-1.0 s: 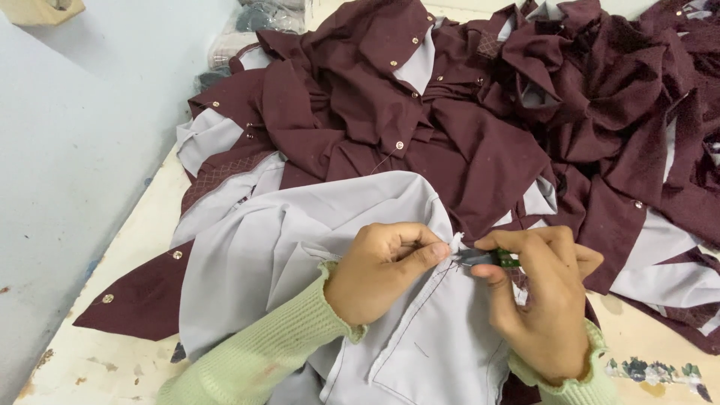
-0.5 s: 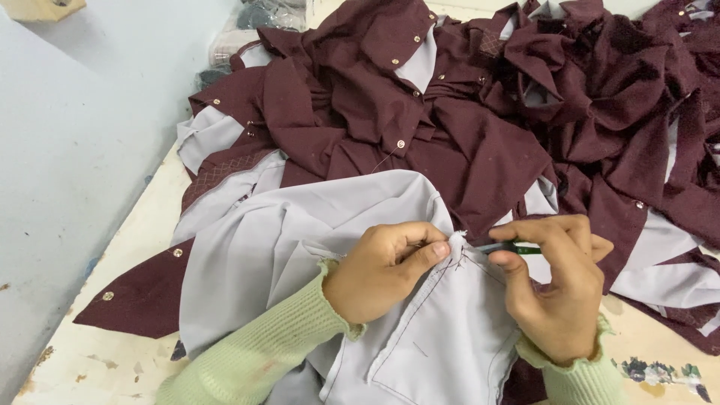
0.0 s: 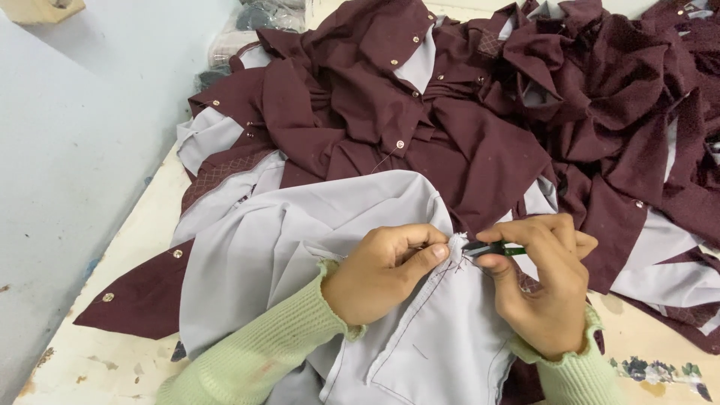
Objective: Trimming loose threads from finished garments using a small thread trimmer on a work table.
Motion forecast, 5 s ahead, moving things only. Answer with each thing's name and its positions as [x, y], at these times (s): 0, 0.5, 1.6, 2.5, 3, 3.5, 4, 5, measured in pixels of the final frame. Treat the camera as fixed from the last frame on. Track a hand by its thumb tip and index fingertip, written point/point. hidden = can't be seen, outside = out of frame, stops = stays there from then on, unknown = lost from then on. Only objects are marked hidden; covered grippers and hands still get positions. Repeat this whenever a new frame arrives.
green and black thread trimmer: [495, 249] [516, 293] [525, 259] [534, 286] [539, 305] [541, 276] [521, 258] [570, 284]
left hand: [447, 247]/[447, 267] [453, 251]/[451, 269] [459, 261]/[462, 270] [462, 266]/[461, 273] [459, 254]/[456, 269] [466, 270]/[468, 278] [467, 266]/[466, 273] [481, 286]/[474, 270]
right hand: [481, 245]/[483, 241] [477, 272]/[475, 270] [496, 252]/[482, 250] [513, 249]/[512, 226] [472, 308]/[482, 266] [481, 269]/[478, 246] [499, 253]/[486, 246] [504, 255]/[512, 249]

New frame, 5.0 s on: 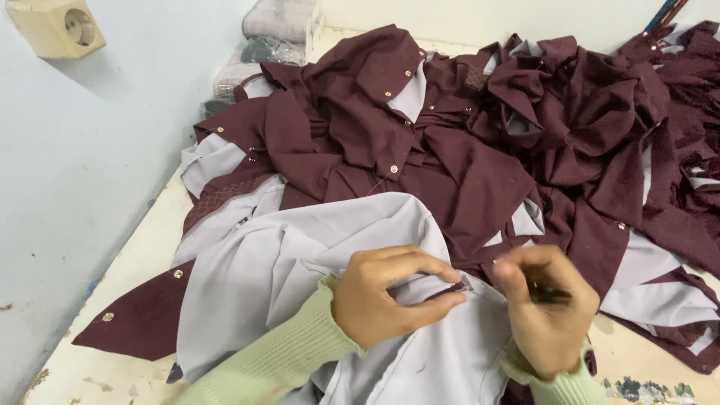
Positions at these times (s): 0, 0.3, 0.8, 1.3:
green and black thread trimmer: [546, 295] [536, 296] [543, 324] [498, 348]
left hand: [464, 295]/[457, 280] [461, 305]/[459, 283] [459, 312]/[462, 267] [466, 314]/[469, 285]
right hand: [486, 269]/[494, 263] [472, 292]/[485, 268] [486, 295]/[477, 288] [470, 299]/[478, 297]

